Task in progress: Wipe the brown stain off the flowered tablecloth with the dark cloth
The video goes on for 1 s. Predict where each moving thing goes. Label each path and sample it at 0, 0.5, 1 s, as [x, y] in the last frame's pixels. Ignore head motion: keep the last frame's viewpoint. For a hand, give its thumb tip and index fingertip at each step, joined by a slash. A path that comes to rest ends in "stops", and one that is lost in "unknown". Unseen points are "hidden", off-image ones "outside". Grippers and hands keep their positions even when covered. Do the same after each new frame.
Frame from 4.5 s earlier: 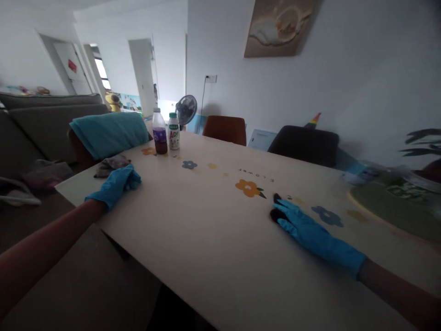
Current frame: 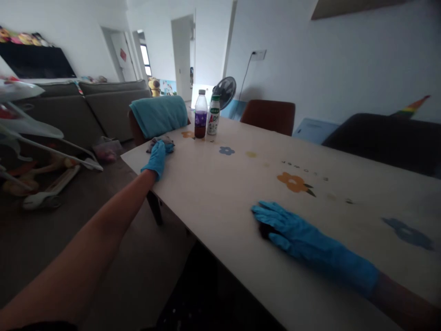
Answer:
dark cloth: [266, 228] [288, 223] [196, 172]
right hand: [267, 234]/[253, 212] [288, 227]/[276, 203] [194, 174]/[192, 166]

